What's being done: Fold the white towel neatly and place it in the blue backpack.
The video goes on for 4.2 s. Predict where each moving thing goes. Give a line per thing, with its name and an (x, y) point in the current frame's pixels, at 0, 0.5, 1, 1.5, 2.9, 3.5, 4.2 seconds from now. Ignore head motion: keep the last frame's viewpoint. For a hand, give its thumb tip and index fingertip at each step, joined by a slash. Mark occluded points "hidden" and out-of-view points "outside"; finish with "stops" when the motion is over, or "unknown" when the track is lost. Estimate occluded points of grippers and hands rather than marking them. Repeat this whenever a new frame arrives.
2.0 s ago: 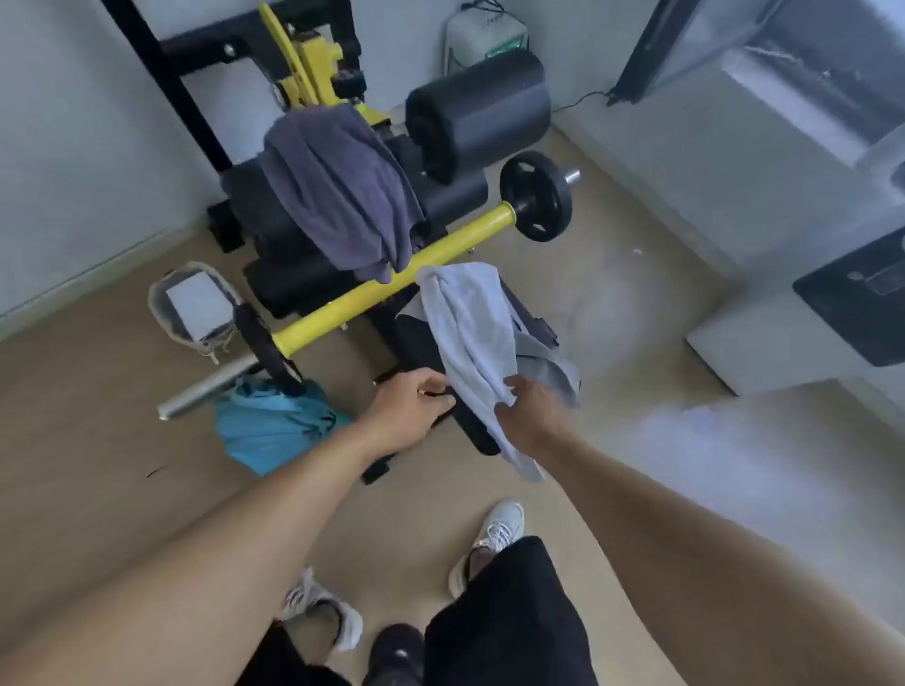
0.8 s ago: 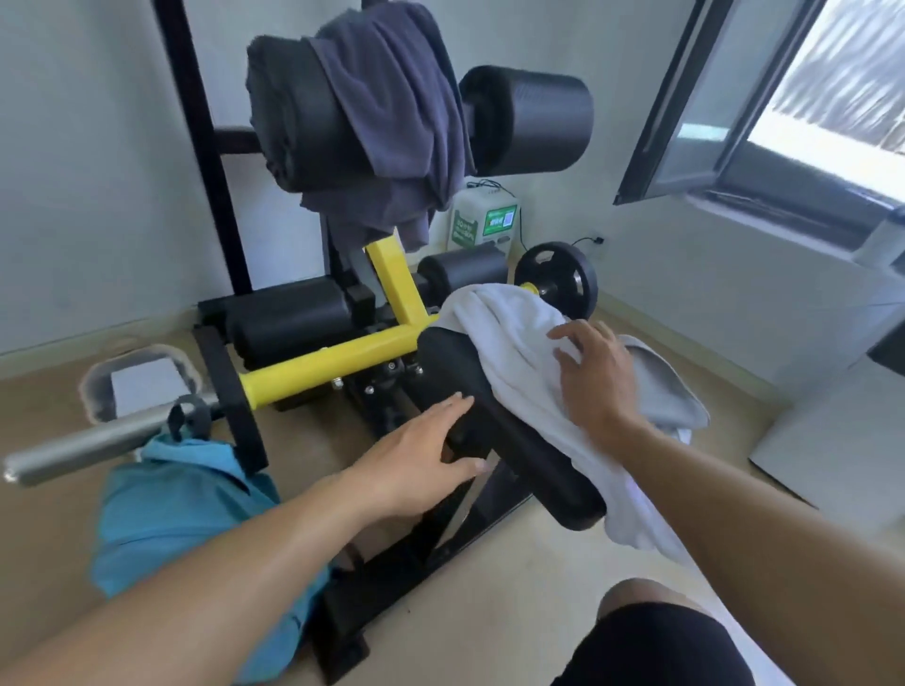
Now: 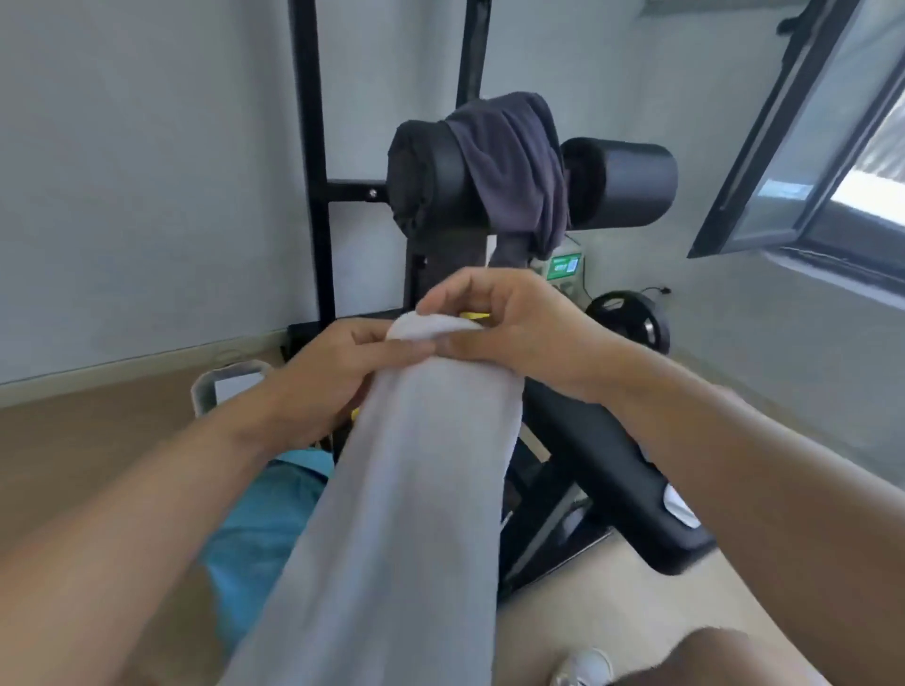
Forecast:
white towel: (417, 495) (397, 449) (375, 452) (347, 486) (408, 520) (411, 515) (365, 497)
left hand: (437, 359)/(453, 363) (360, 422)/(309, 434) (310, 450)/(316, 453) (372, 463)/(378, 412) (379, 430)/(390, 424) (387, 437)/(396, 442) (359, 407)/(365, 413)
right hand: (437, 350)/(424, 319) (433, 405)/(444, 407) (467, 375)/(466, 385) (376, 427)/(360, 403) (389, 424)/(396, 435) (390, 433)/(406, 448) (394, 492)/(408, 489)

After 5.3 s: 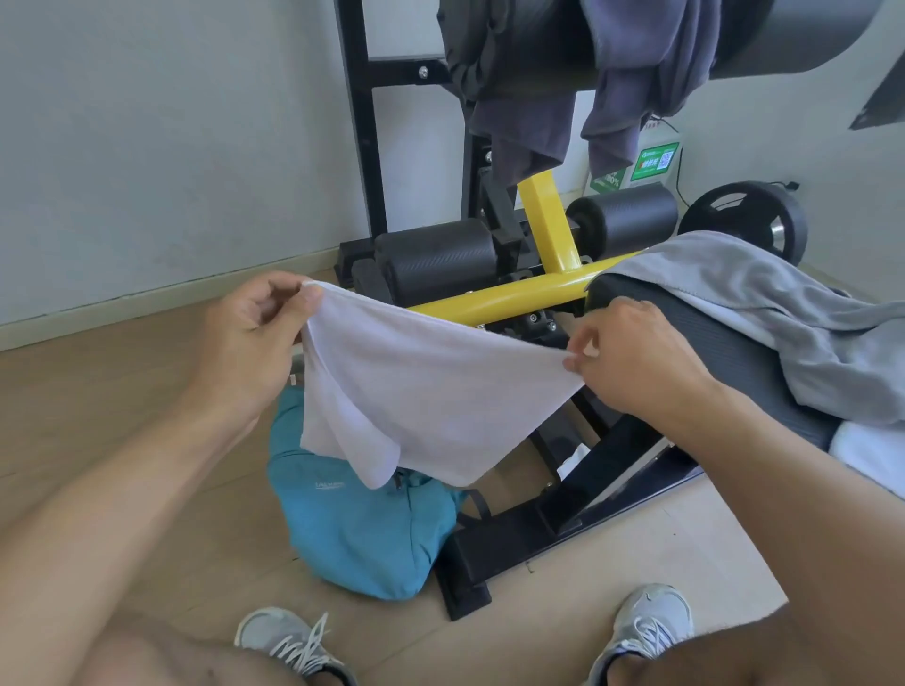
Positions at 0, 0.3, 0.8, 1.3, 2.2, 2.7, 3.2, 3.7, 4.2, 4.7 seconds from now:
white towel: (424, 389) (470, 387) (459, 400) (435, 474) (459, 480) (448, 428) (477, 459) (473, 503) (424, 462) (440, 484)
left hand: (314, 287)/(323, 293) (334, 335)/(341, 333) (336, 325)/(337, 333) (440, 364)/(447, 364) (480, 427)/(472, 398) (429, 369)/(416, 360) (441, 399)/(434, 390) (447, 405)/(444, 404) (437, 407)/(443, 381) (446, 407)/(464, 378)
right hand: (567, 345)/(568, 348) (603, 295)/(599, 298) (580, 315)/(571, 309) (458, 432)/(442, 390) (466, 395)/(480, 377) (503, 397)/(514, 385) (510, 439)/(521, 402) (451, 432)/(465, 425) (492, 468)/(482, 425) (443, 464)/(459, 424)

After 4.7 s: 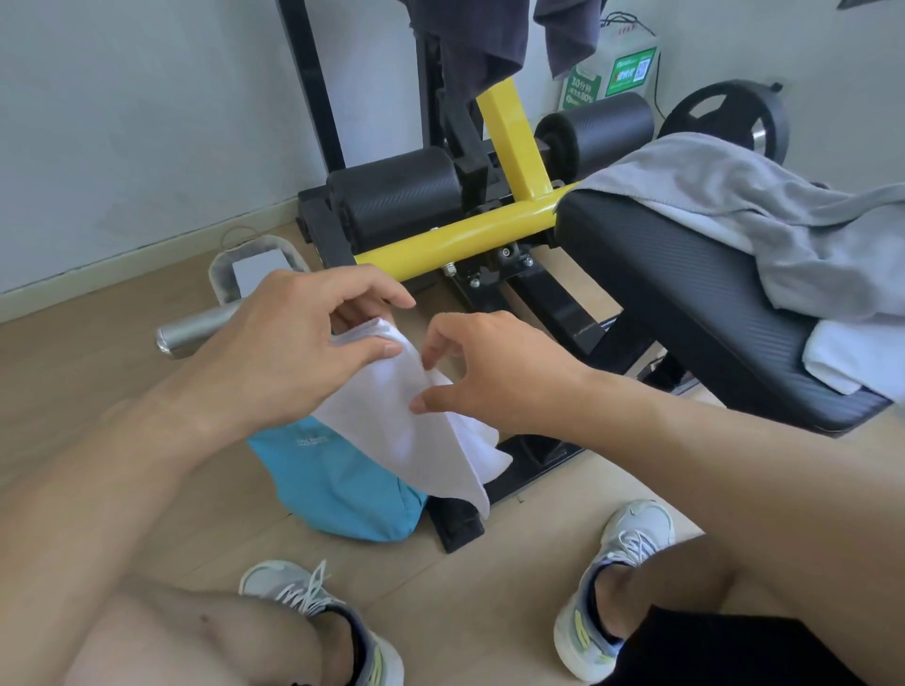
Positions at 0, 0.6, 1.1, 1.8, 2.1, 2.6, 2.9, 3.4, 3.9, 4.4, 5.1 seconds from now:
white towel: (403, 424) (410, 398) (371, 352) (390, 390) (482, 455) (425, 387) (441, 414) (450, 397) (438, 419) (419, 391) (429, 374)
left hand: (401, 344)/(416, 310) (398, 325)/(409, 308) (293, 258)/(292, 240) (348, 277)/(345, 277) (451, 376)/(457, 354) (414, 324)/(442, 333) (406, 312)/(437, 321) (410, 307)/(449, 328) (413, 308)/(441, 322) (429, 323)/(422, 317) (387, 327)/(370, 306)
right hand: (407, 405)/(423, 362) (426, 405)/(435, 377) (485, 397)/(476, 393) (457, 336)/(428, 338) (424, 361)/(420, 339) (438, 322)/(435, 308) (434, 322)/(436, 312) (423, 316)/(425, 307) (429, 309)/(430, 311) (422, 334)/(437, 319) (455, 332)/(456, 303)

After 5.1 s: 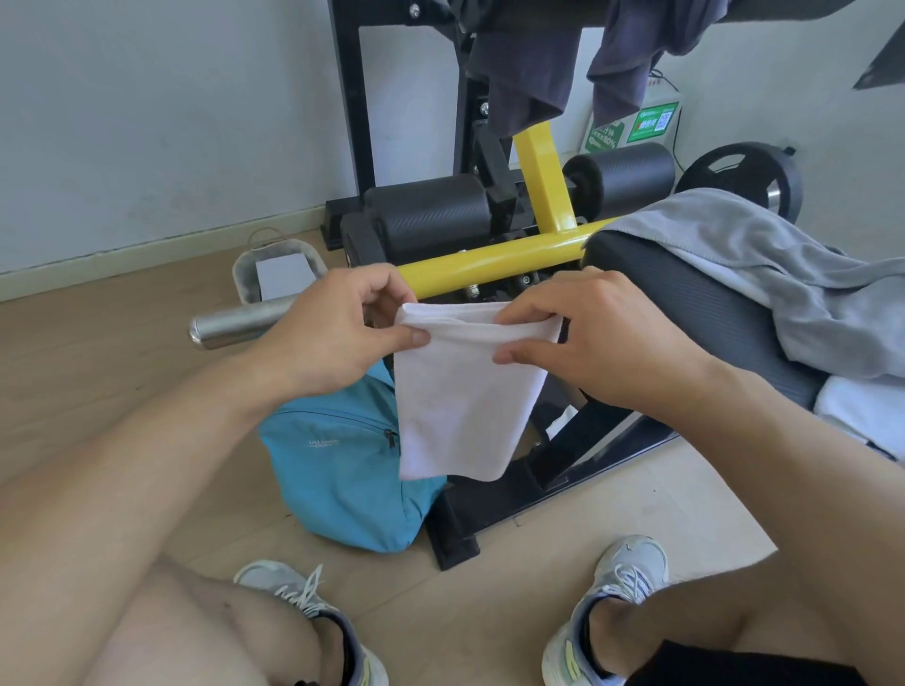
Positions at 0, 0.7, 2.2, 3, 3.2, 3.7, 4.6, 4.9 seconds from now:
white towel: (464, 389) (455, 402) (464, 421) (495, 363) (468, 355) (460, 392) (450, 410) (475, 402)
left hand: (427, 340)/(414, 320) (474, 308)/(465, 318) (478, 338)/(454, 332) (397, 344)/(404, 349) (376, 279)/(366, 297) (448, 320)/(447, 309) (411, 309)/(425, 289) (446, 387)/(433, 365)
right hand: (494, 352)/(496, 325) (440, 353)/(461, 316) (481, 300)/(471, 315) (609, 237)/(590, 256) (614, 236)/(604, 262) (483, 298)/(486, 312) (454, 335)/(462, 330) (486, 324)/(488, 314)

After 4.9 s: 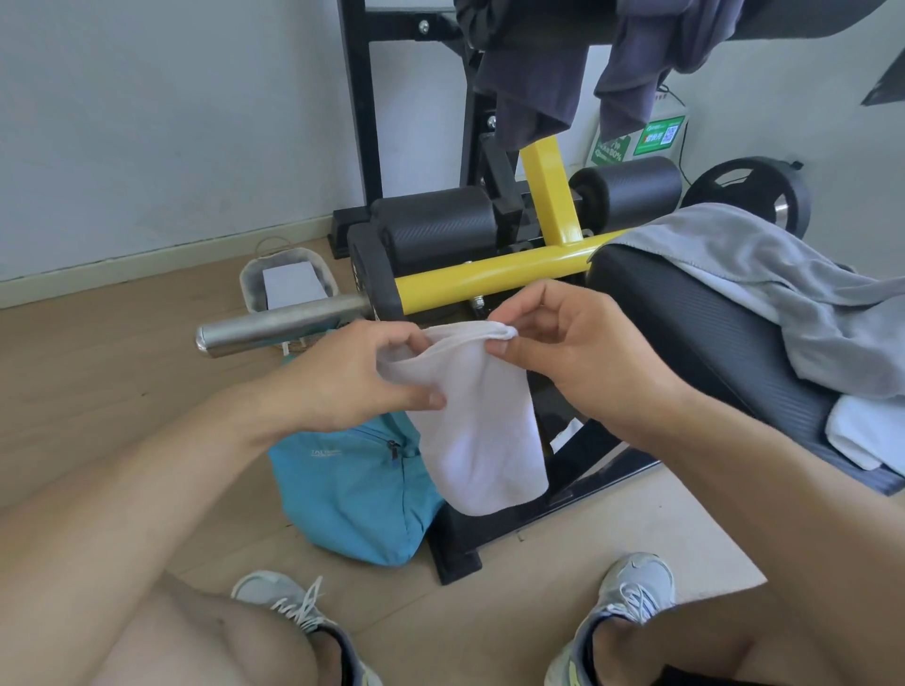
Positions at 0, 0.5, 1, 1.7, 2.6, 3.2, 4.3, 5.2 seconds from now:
white towel: (478, 417) (444, 427) (476, 449) (446, 482) (401, 378) (434, 398) (493, 450) (463, 413)
left hand: (449, 401)/(437, 378) (460, 376)/(409, 350) (453, 422)/(464, 399) (500, 422)/(463, 418) (331, 305)/(336, 317) (307, 351)/(305, 361) (508, 373)/(500, 398) (447, 338)/(469, 349)
right hand: (490, 339)/(492, 329) (519, 388)/(508, 369) (494, 393)/(496, 379) (494, 441)/(486, 405) (525, 412)/(534, 404) (521, 386)/(518, 378) (478, 394)/(493, 365) (510, 409)/(504, 385)

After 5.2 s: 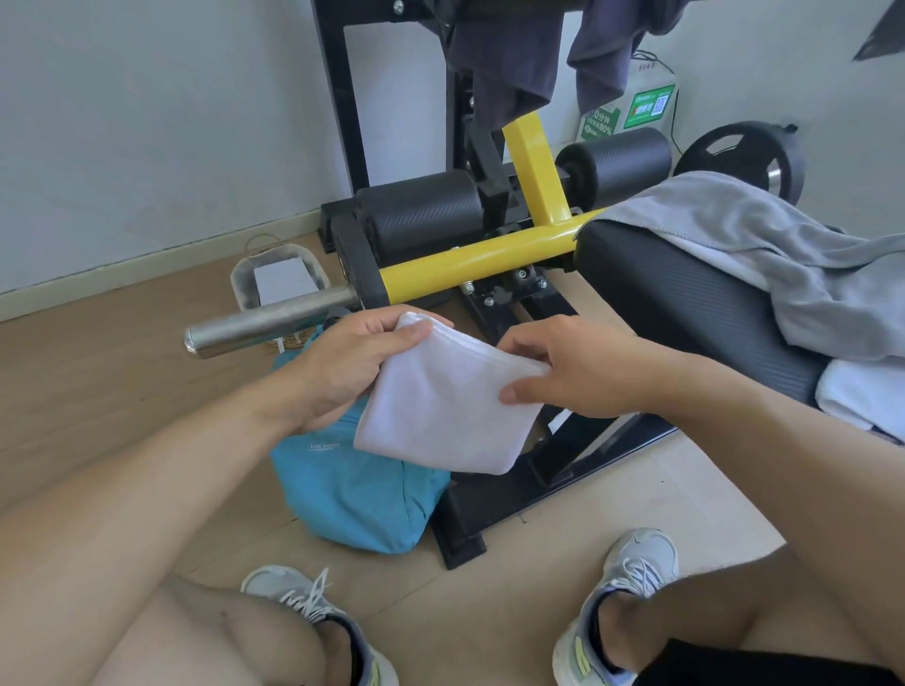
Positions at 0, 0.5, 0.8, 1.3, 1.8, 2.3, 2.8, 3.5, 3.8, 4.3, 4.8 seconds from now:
white towel: (450, 399) (469, 385) (476, 399) (476, 337) (488, 391) (471, 360) (462, 348) (459, 326) (459, 350) (471, 356) (460, 409)
left hand: (429, 325)/(452, 334) (437, 386)/(443, 380) (450, 369)/(452, 368) (458, 340)/(455, 330) (464, 390)/(448, 332) (455, 334)/(453, 317) (417, 341)/(433, 324) (388, 336)/(423, 310) (447, 410)/(428, 318) (467, 403)/(450, 349) (471, 459)/(449, 390)
right hand: (497, 393)/(491, 369) (508, 375)/(513, 356) (500, 365)/(489, 347) (494, 320)/(487, 312) (503, 395)/(490, 355) (506, 340)/(486, 316) (502, 342)/(481, 320) (516, 321)/(480, 300) (517, 328)/(483, 321) (526, 350)/(480, 336) (471, 462)/(456, 367)

